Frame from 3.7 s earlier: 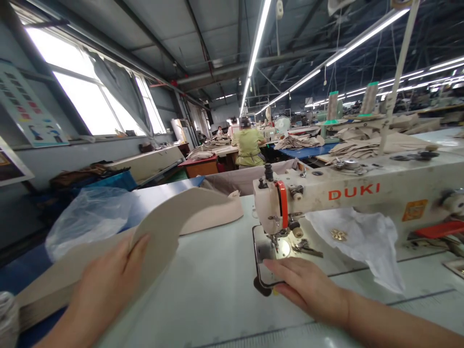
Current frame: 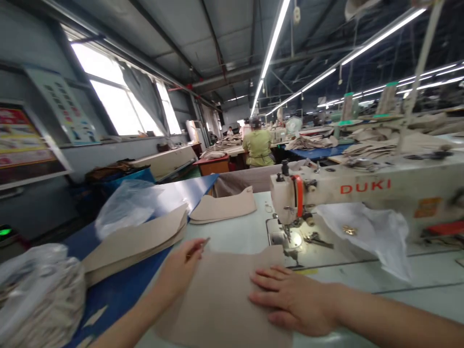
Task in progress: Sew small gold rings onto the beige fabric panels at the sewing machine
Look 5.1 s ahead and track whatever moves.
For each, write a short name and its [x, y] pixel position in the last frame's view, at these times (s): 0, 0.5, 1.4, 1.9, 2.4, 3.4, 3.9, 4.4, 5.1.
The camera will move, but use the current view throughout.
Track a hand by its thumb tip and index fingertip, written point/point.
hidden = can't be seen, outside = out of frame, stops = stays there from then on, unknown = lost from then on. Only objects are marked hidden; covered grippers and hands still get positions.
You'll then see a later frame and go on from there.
beige fabric panel: [221, 295] [238, 282] [257, 271] [278, 253] [264, 257] [234, 266] stops
small beige fabric tab: [204, 242] [251, 233] [261, 224] [276, 227] [278, 231] [282, 241] [280, 243] [281, 242] [281, 246]
small gold ring: hidden hidden hidden hidden hidden [299, 237] [283, 239] [284, 238] [284, 246]
left hand: [197, 248]/[202, 242] [245, 235]/[249, 240] [260, 229]/[261, 230] [273, 234]/[274, 233] unknown
right hand: [274, 325]/[248, 298] [273, 320]/[260, 291] [281, 308]/[273, 290] [344, 250]/[336, 241] [338, 227]/[339, 224] [306, 237]/[305, 235] [282, 240]/[286, 243] [285, 240]/[286, 242] [285, 248]/[286, 249]

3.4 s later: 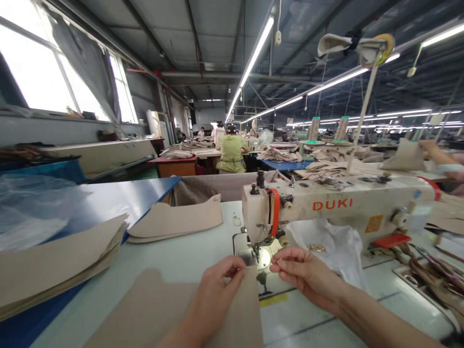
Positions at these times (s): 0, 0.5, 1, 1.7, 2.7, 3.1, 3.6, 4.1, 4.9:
small beige fabric tab: [250, 268] [248, 270] [250, 269] [249, 275] [248, 274] [249, 277] [253, 277] [251, 276] [253, 270]
small gold ring: [270, 263] [252, 266] [254, 264] [252, 275] [248, 274] [248, 274] [252, 278] [249, 277] [250, 271]
left hand: [242, 270]/[245, 278] [245, 275]/[245, 282] [247, 275]/[244, 282] [251, 273]/[249, 274] [247, 283]/[244, 282] [248, 283]/[243, 281] [254, 281]/[245, 273] [248, 279]/[245, 279] [244, 291]/[248, 273]
right hand: [279, 264]/[277, 260] [251, 269]/[254, 269] [255, 268]/[255, 268] [253, 278]/[254, 278] [249, 286]/[252, 277] [253, 278]/[258, 283] [257, 279]/[259, 286] [253, 276]/[255, 282] [262, 273]/[262, 278]

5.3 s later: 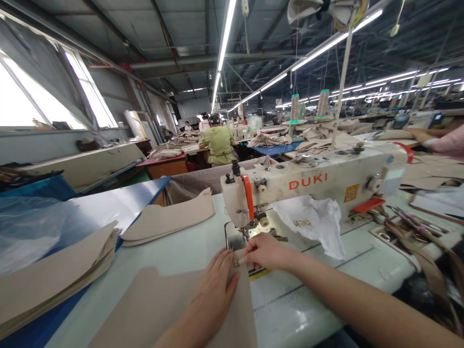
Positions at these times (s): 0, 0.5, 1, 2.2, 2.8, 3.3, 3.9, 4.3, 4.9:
beige fabric panel: [178, 311] [175, 334] [175, 340] [186, 310] [190, 295] [188, 299] [183, 307] [195, 281] [201, 267]
left hand: [235, 274]/[238, 257] [234, 270]/[232, 267] [237, 266]/[239, 265] [239, 263]/[243, 271] [241, 260]/[245, 267] [242, 260]/[246, 268] [241, 263]/[247, 264] [246, 249]/[251, 252] [244, 239]/[250, 244]
right hand: [249, 263]/[248, 266] [254, 261]/[255, 263] [246, 262]/[248, 264] [254, 293]/[257, 289] [251, 291]/[253, 295] [251, 290]/[249, 289] [250, 283]/[250, 281] [254, 267]/[255, 265] [255, 259]/[253, 256]

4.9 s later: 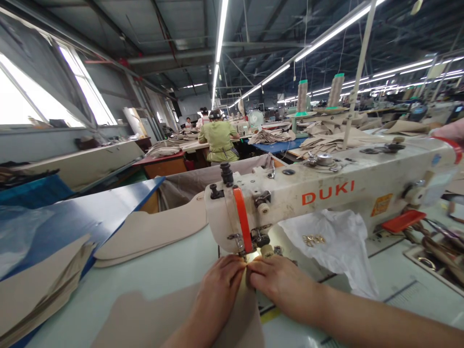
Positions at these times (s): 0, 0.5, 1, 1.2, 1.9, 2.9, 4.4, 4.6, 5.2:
beige fabric panel: [178, 317] [179, 315] outside outside [175, 341] [168, 347] hidden [63, 200] [151, 232]
left hand: [241, 266]/[248, 270] [240, 266]/[247, 270] [240, 275]/[248, 269] stops
right hand: [255, 292]/[253, 287] [254, 290]/[250, 286] [255, 302]/[252, 297] [255, 303]/[251, 299] [255, 297]/[253, 297] [254, 300]/[250, 297] [235, 334]/[220, 316] [234, 330]/[221, 324] [236, 329]/[222, 336]

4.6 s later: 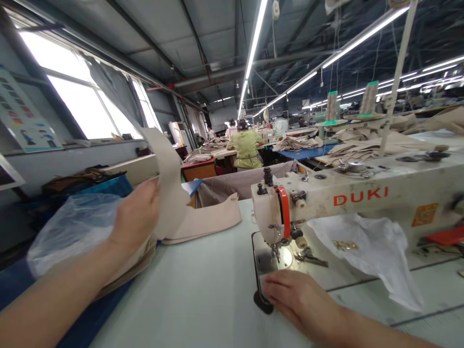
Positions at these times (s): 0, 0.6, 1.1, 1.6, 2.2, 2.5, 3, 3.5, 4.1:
beige fabric panel: [164, 189] [201, 220] [199, 225] stops
beige fabric panel: [130, 263] [130, 263] [65, 289] outside outside outside outside outside [230, 332]
small beige fabric tab: hidden hidden hidden hidden hidden hidden hidden outside [249, 284]
left hand: [157, 192]/[164, 186] [208, 235]/[208, 224] [122, 266]/[126, 264] [185, 334]/[200, 325] outside unknown
right hand: [272, 300]/[261, 295] [272, 301]/[261, 305] [273, 302]/[263, 308] [273, 306]/[262, 302] [276, 335]/[262, 315] [277, 331]/[262, 315] [278, 330]/[263, 316] [273, 330]/[261, 316] [273, 313]/[262, 283]

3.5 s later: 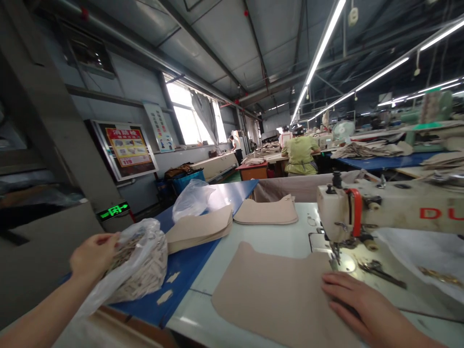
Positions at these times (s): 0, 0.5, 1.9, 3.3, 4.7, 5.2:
beige fabric panel: [276, 295] [276, 268] stops
small beige fabric tab: [116, 237] [314, 257] [324, 247] [336, 264] [334, 262] [326, 257]
small gold ring: hidden hidden hidden [347, 268] [332, 261] [332, 258]
left hand: [121, 234]/[116, 242] [307, 252]/[301, 250] [326, 255]/[324, 255] [333, 265]/[330, 264] [336, 263]/[326, 260] [332, 257]/[328, 257]
right hand: [332, 304]/[320, 292] [335, 287]/[323, 264] unknown

